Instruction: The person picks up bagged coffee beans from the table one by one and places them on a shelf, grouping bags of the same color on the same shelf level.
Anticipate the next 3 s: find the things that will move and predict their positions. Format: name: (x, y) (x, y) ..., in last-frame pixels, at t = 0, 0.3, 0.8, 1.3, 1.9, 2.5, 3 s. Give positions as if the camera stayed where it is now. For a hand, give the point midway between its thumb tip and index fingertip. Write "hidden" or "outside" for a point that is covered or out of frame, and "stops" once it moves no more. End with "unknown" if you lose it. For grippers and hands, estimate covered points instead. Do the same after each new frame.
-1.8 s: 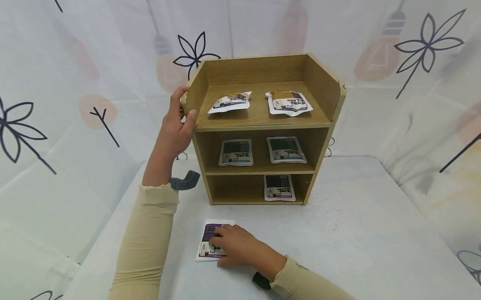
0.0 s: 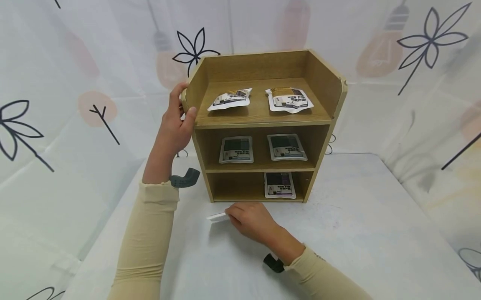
purple and white coffee bag: (220, 217) (223, 210) (229, 202) (235, 195) (237, 194) (238, 191) (238, 188)
right hand: (234, 217) (237, 211) (243, 203) (248, 196) (249, 198) stops

